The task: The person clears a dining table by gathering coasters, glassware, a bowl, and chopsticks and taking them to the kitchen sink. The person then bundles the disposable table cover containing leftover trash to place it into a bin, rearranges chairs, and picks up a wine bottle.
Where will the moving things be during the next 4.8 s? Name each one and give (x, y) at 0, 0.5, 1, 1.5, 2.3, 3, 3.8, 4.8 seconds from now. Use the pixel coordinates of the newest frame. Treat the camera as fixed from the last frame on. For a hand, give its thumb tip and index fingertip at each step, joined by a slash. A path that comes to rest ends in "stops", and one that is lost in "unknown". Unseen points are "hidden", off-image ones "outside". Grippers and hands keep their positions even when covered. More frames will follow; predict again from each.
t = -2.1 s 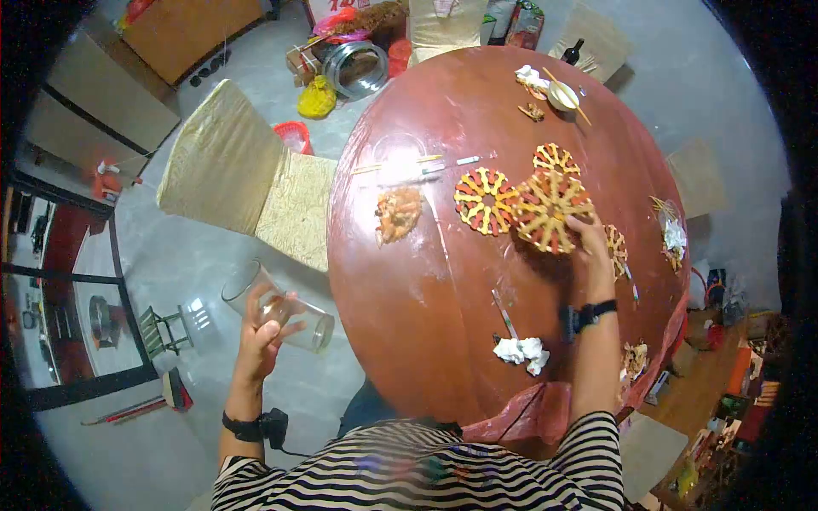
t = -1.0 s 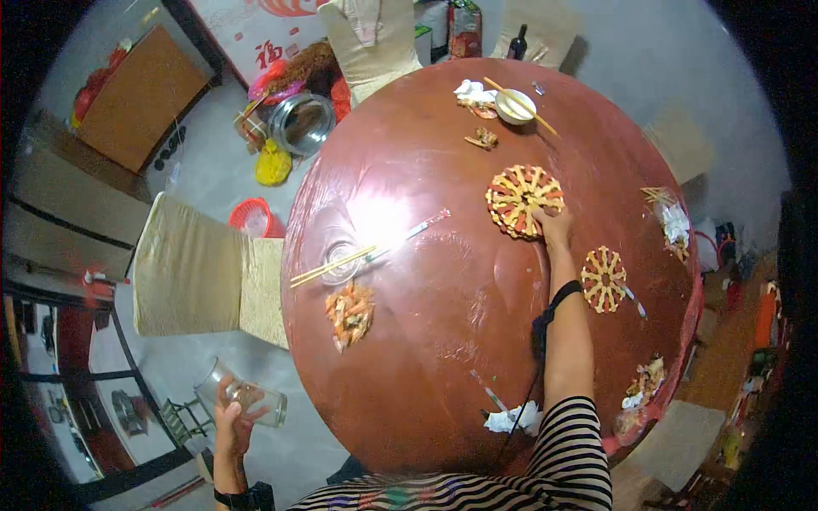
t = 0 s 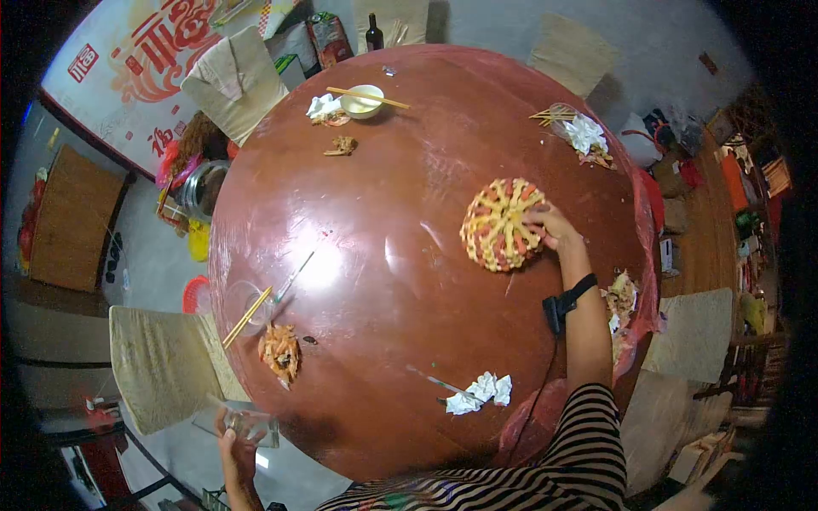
clear drinking glasses: (239, 423) (248, 422) (227, 445) (207, 471) outside outside outside outside
stack of red and yellow woven coasters: (506, 224) (524, 223) (496, 232) (499, 316) (315, 479) (185, 498) (133, 494) (113, 487)
left hand: (229, 433)/(224, 408) (237, 429)/(230, 403) (223, 457)/(214, 429) (205, 484)/(192, 452) outside outside outside outside
right hand: (526, 212)/(532, 202) (541, 224)/(544, 213) (511, 231)/(516, 214) (516, 317)/(527, 285) (345, 492)/(330, 474) (187, 506)/(183, 491) (125, 487)/(127, 485) (107, 481)/(110, 481)

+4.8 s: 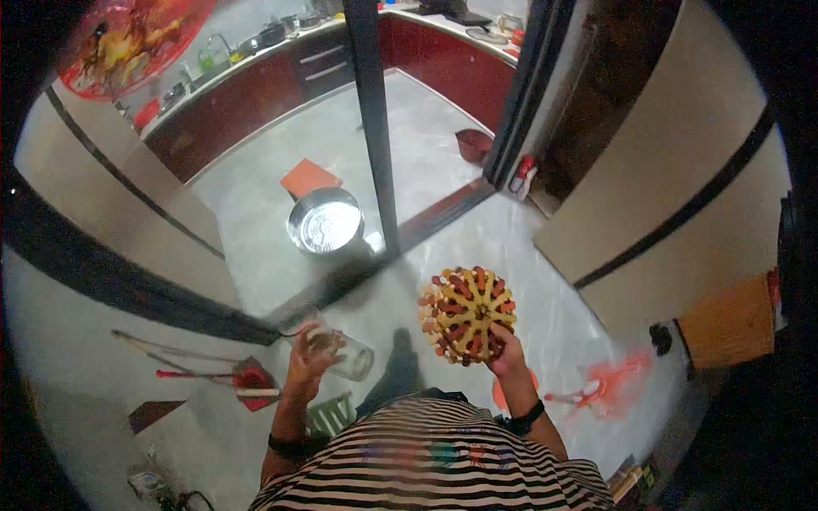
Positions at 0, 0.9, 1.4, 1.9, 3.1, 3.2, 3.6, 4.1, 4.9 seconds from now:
clear drinking glasses: (329, 346) (445, 107) (376, 86) (327, 67) (223, 55) (219, 55) (211, 60) (217, 79) (222, 87)
stack of red and yellow woven coasters: (469, 314) (497, 86) (423, 40) (393, 38) (284, 34) (273, 38) (252, 42) (239, 50) (237, 50)
left hand: (331, 360)/(319, 324) (451, 110)/(441, 105) (384, 85)/(368, 87) (333, 61)/(320, 68) (226, 50)/(218, 56) (222, 50)/(215, 56) (214, 57)/(207, 62) (218, 79)/(216, 78) (223, 86)/(224, 86)
right hand: (496, 328)/(487, 317) (513, 88)/(509, 88) (436, 35)/(431, 35) (404, 32)/(400, 34) (289, 29)/(288, 31) (278, 32)/(278, 35) (257, 38)/(257, 40) (243, 47)/(247, 48) (240, 47)/(246, 48)

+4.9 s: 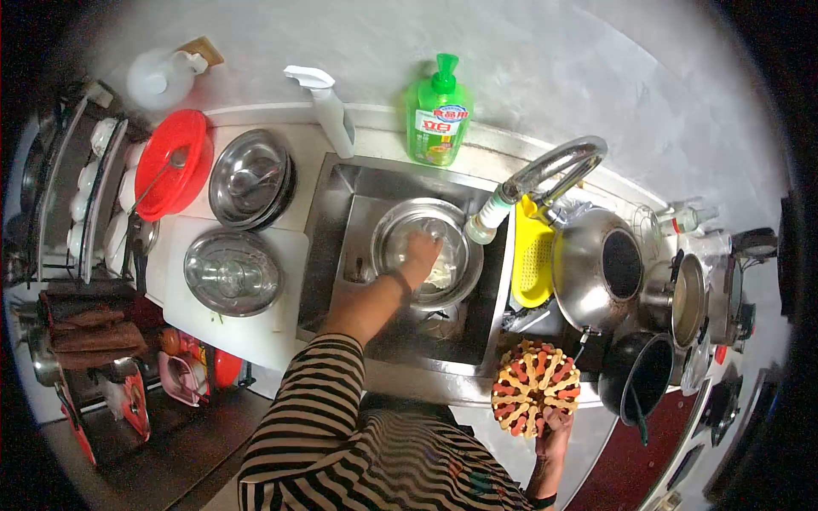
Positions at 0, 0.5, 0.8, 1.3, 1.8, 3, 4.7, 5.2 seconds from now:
stack of red and yellow woven coasters: (536, 388) (538, 376) (491, 317) (448, 283) (238, 296) (158, 273) hidden hidden
left hand: (430, 248)/(435, 237) (464, 295)/(462, 271) (457, 302)/(452, 273) (432, 283)/(424, 243) (211, 311)/(209, 289) (161, 326)/(166, 321) (464, 487)/(475, 482) outside
right hand: (549, 412)/(561, 390) (553, 392)/(551, 381) (518, 326)/(512, 314) (555, 241)/(563, 223) (563, 235)/(567, 213) (515, 433)/(516, 423) outside/(649, 508) outside

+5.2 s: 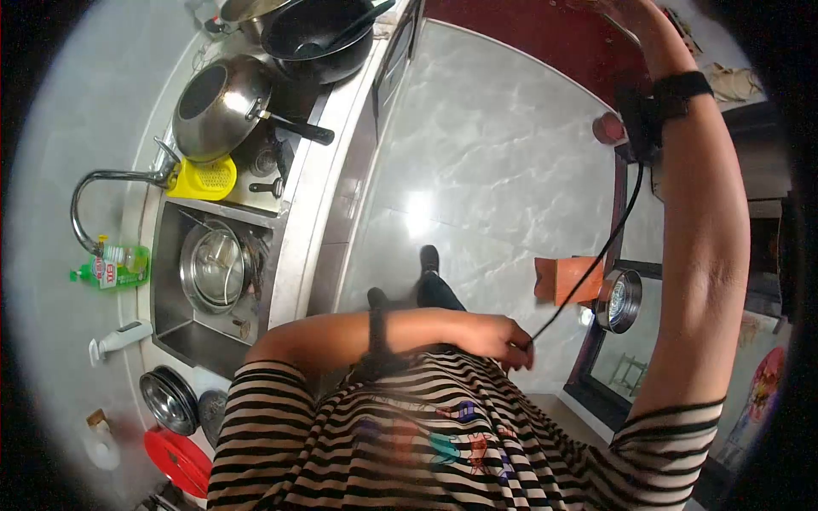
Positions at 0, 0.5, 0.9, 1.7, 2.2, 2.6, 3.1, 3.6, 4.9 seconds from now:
left hand: (523, 354)/(526, 352) (604, 277)/(601, 282) (646, 164)/(643, 162) (688, 59)/(683, 59) (704, 145)/(703, 149) (672, 158)/(670, 161) (711, 200)/(710, 203) (719, 240)/(716, 243) (715, 357)/(712, 359)
right hand: outside (584, 318)/(573, 318) (635, 363)/(632, 370) (629, 277)/(622, 277) (685, 237)/(682, 237) (680, 211)/(678, 212) (703, 243)/(700, 245) (717, 297)/(714, 298) (675, 392)/(674, 392)

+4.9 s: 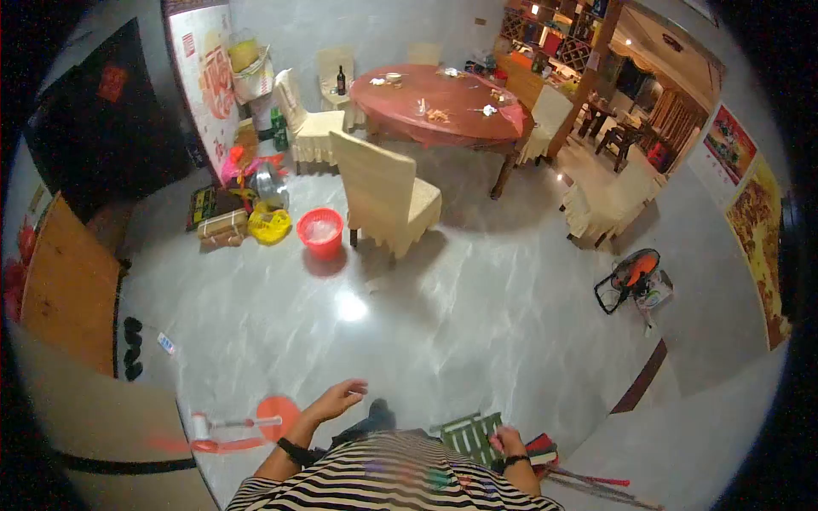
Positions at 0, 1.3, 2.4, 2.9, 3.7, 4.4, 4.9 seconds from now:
white bowl: (394, 78) (394, 78) (394, 78) (389, 81) (424, 64) (501, 80) (501, 118)
pair of wooden chopsticks: hidden (394, 74) (394, 74) (390, 79) (427, 64) (505, 80) (511, 105)
left hand: (362, 398)/(366, 387) (429, 97)/(423, 95) (400, 62)/(391, 63) (389, 81)/(385, 84) (423, 65)/(423, 66) (499, 78)/(498, 80) (504, 119)/(495, 119)
right hand: (497, 430)/(497, 429) (583, 223)/(583, 225) (498, 100)/(497, 101) (507, 125)/(508, 126) (499, 76)/(497, 78) (512, 74)/(509, 70) (508, 104)/(505, 103)

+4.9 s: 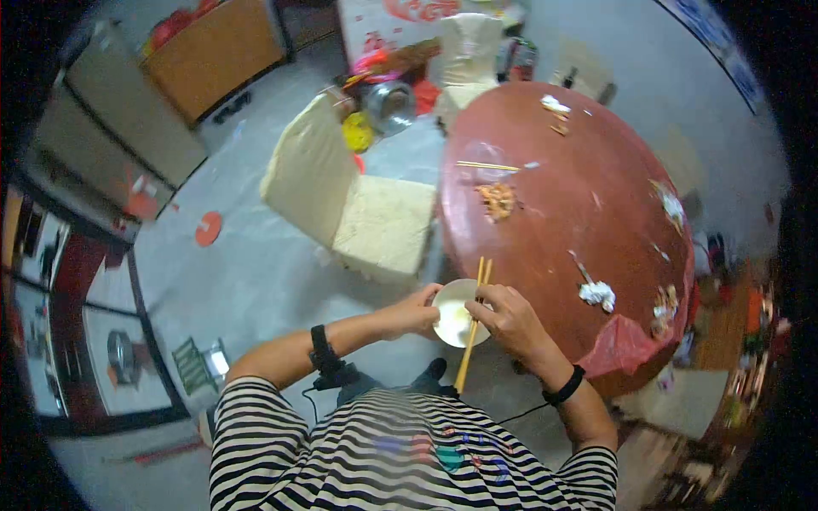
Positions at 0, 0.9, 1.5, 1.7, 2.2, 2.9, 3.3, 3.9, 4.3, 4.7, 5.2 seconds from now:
white bowl: (461, 313) (154, 335) (105, 337) (89, 317) (78, 298) (76, 273) (73, 271) (65, 297) (60, 321) (60, 351) (56, 393)
pair of wooden chopsticks: (474, 324) (224, 259) (118, 268) (116, 269) (94, 263) (79, 235) (63, 243) (59, 273) (59, 292) (51, 339) (52, 372)
left hand: (438, 319)/(448, 297) (154, 351)/(156, 342) (104, 341)/(109, 345) (88, 323)/(93, 325) (76, 302)/(81, 305) (76, 279)/(79, 280) (73, 276)/(75, 277) (65, 298)/(68, 303) (60, 319)/(63, 325) (58, 347)/(61, 353) (53, 391)/(57, 396)
right hand: (481, 315)/(474, 306) (231, 263)/(238, 262) (124, 264)/(128, 267) (121, 263)/(125, 266) (99, 256)/(101, 260) (85, 236)/(86, 237) (68, 242)/(69, 244) (64, 271)/(64, 273) (62, 289)/(63, 291) (53, 335)/(54, 338) (54, 367)/(55, 371)

